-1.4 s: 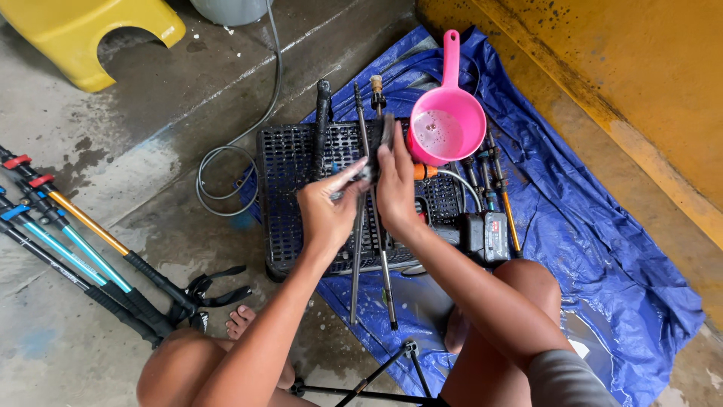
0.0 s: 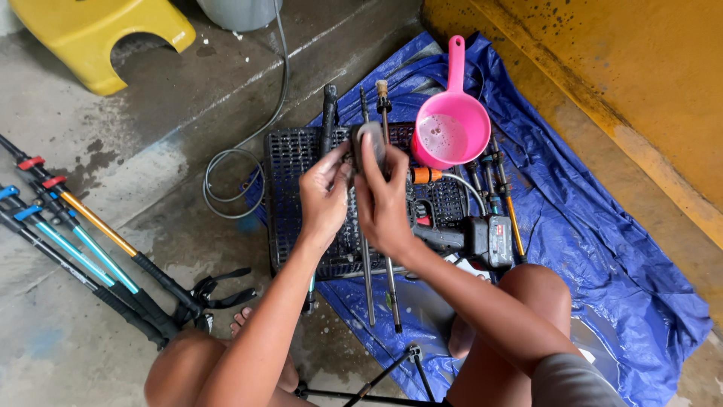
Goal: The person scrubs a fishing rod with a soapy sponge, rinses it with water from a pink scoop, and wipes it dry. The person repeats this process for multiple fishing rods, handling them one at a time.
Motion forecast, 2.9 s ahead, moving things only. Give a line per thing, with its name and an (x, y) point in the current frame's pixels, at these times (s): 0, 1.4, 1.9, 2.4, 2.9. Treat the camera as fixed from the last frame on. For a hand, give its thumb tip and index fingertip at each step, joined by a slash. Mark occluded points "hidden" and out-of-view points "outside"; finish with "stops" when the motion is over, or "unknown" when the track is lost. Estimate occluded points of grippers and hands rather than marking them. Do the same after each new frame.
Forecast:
silver metal pole section with clamp: (365, 243) (352, 235) (348, 232) (348, 237) (349, 239)
gray sponge: (369, 142) (357, 151) (355, 160) (356, 150) (367, 145)
right hand: (361, 177)/(366, 135) (381, 169)/(366, 136) (391, 175)/(362, 144) (383, 170)/(363, 141) (409, 161)/(373, 135)

